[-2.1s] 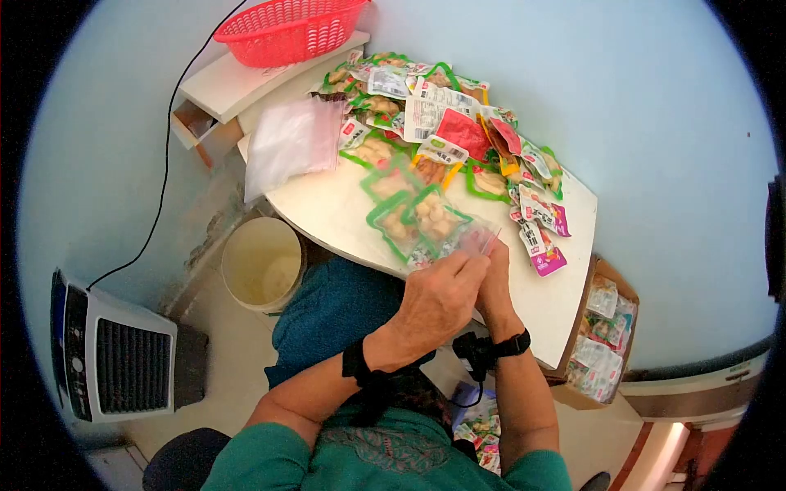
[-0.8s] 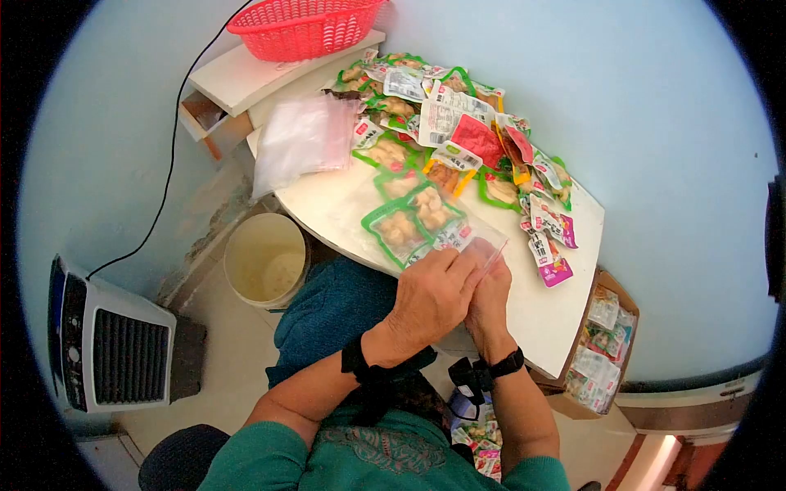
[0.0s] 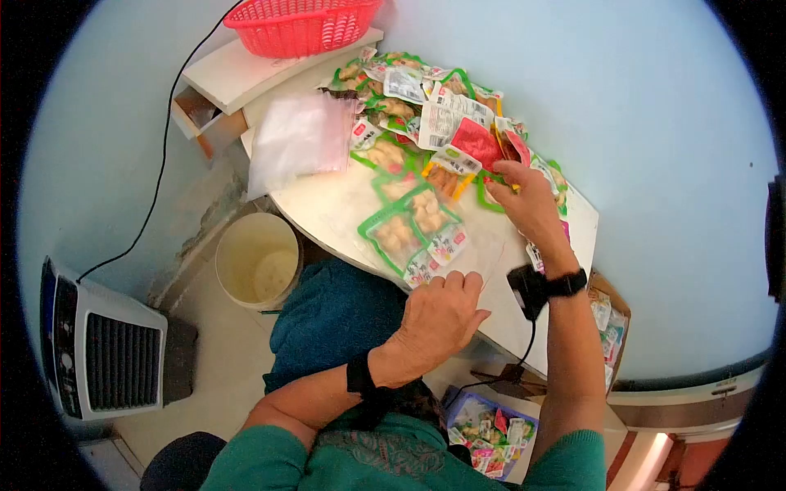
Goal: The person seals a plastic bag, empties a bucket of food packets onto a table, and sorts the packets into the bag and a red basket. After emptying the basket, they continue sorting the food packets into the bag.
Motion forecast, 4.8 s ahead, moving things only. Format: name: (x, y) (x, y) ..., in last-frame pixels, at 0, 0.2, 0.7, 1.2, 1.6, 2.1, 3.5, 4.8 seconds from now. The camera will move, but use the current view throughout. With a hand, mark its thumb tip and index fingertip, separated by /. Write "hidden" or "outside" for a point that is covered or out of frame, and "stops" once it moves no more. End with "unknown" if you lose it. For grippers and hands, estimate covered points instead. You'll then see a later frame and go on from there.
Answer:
clear zip bag: (424, 238) (422, 234) (421, 237) (430, 241) (438, 244) (436, 238) (438, 257) (438, 255)
yellow-edged food packet: (451, 173) (449, 171) (463, 173) (553, 261) (517, 296) (430, 248) (413, 252) (413, 252)
left hand: (486, 313)/(468, 293) (471, 305)/(462, 293) (462, 298)/(458, 297) (466, 293)/(460, 298) (474, 290)/(475, 283) (472, 291)/(475, 275) (388, 161)/(371, 166) (386, 166)/(387, 167)
right hand: (493, 187)/(498, 167) (465, 170)/(472, 150) (496, 161)/(500, 159) (587, 281)/(582, 267) (540, 320)/(542, 302) (468, 277)/(459, 257) (492, 302)/(491, 299) (474, 302)/(475, 297)

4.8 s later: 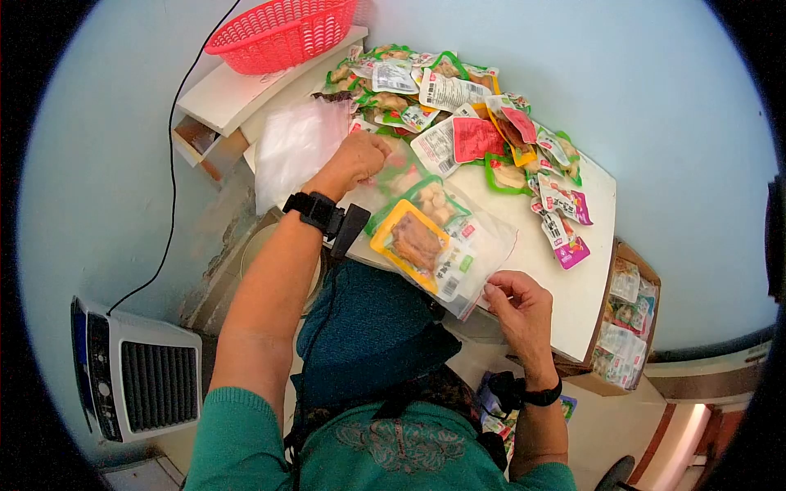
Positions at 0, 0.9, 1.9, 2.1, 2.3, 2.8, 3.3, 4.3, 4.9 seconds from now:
yellow-edged food packet: (422, 248) (422, 248) (422, 248) (422, 248) (422, 248) (422, 248) (422, 248) (422, 248) (417, 266)
green packet with red dot: (393, 172) (390, 133) (550, 313) (545, 314) (531, 308) (490, 266) (456, 231) stops
left hand: (386, 161)/(387, 162) (371, 96)/(373, 81) (509, 302)/(507, 271) (494, 298)/(492, 276) (484, 288)/(479, 286) (479, 292)/(485, 277) (468, 300)/(477, 282) (436, 336)/(461, 316) (422, 328)/(421, 320)
right hand: (489, 289)/(490, 283) (489, 286)/(491, 280) (579, 323)/(572, 313) (574, 322)/(566, 312) (559, 315)/(551, 305) (526, 275)/(515, 264) (480, 257)/(476, 228) (517, 267)/(536, 242) (516, 260)/(519, 256)

